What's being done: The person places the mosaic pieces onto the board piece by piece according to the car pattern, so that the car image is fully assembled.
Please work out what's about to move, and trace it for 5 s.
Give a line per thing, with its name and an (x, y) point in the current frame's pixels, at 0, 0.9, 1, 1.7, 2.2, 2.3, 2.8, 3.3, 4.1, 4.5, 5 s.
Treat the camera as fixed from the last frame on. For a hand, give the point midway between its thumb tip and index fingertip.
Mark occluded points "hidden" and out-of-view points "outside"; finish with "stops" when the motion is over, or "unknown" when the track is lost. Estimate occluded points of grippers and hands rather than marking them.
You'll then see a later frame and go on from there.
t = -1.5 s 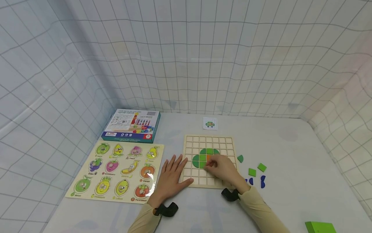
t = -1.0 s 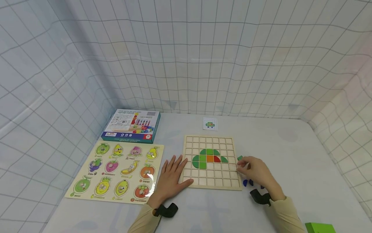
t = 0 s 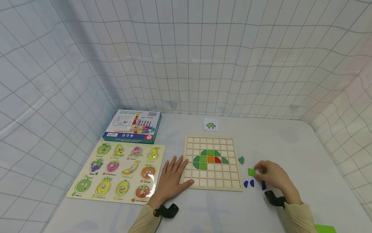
light green square tile: (252, 172) (246, 166) (244, 164) (214, 165) (211, 166) stops
right hand: (248, 174) (239, 167) (237, 165) (209, 165) (206, 165) (205, 165) (206, 166) (212, 164) (253, 165) (255, 170) (253, 169)

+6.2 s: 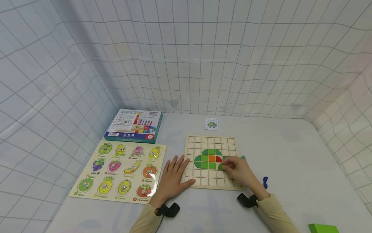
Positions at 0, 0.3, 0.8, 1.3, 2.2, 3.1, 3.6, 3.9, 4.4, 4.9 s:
right hand: (216, 166) (215, 166) (214, 165) (215, 165) (233, 159) (239, 161) (240, 160) (239, 161) stops

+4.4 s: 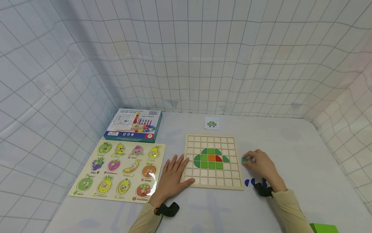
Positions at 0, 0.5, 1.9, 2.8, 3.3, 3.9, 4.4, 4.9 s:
dark green quarter-circle tile: (245, 160) (245, 162) (227, 165) stops
right hand: (237, 161) (239, 163) (222, 164) (223, 166) (239, 169) (240, 182) stops

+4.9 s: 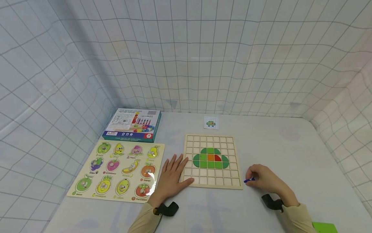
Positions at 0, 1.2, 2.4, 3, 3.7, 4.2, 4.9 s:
blue semicircle tile: (246, 181) (205, 170) stops
right hand: (241, 181) (199, 172) (196, 172) (208, 171) (244, 177) (249, 182) (245, 180)

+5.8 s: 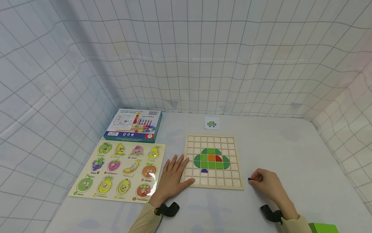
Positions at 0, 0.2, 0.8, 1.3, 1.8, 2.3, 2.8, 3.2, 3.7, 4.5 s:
blue semicircle tile: (250, 179) (249, 178) (217, 174) (205, 173) stops
right hand: (245, 181) (243, 179) (212, 176) (200, 175) (198, 174) (198, 175) (202, 173) (229, 170) (258, 178) (256, 177)

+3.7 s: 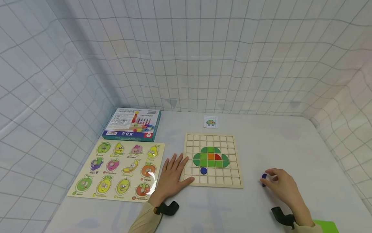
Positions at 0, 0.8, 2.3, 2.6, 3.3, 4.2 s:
blue semicircle tile: (264, 176) (262, 174) (260, 172) (260, 172) (246, 171) (218, 170)
right hand: (257, 177) (255, 176) (253, 174) (254, 174) (240, 172) (212, 171)

